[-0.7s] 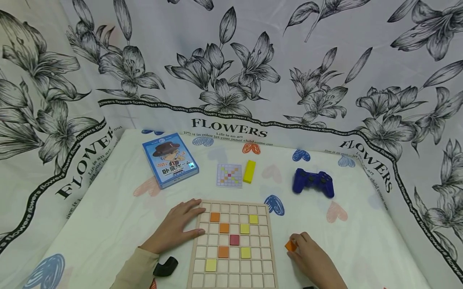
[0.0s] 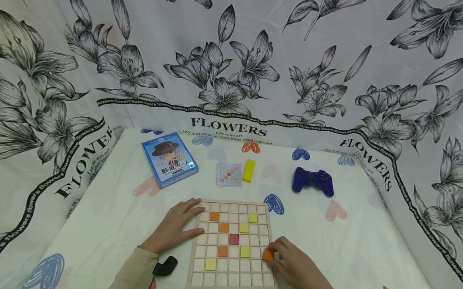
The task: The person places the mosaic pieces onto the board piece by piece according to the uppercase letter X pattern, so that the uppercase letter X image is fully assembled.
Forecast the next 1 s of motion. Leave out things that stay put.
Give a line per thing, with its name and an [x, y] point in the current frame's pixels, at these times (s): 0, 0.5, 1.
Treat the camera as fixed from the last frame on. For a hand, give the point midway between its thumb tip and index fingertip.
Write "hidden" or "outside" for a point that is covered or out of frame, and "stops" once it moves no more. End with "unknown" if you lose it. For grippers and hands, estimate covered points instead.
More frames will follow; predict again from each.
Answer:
orange square mosaic tile: [268, 255] [259, 266] [257, 265]
right hand: [262, 259] [250, 272] [250, 270]

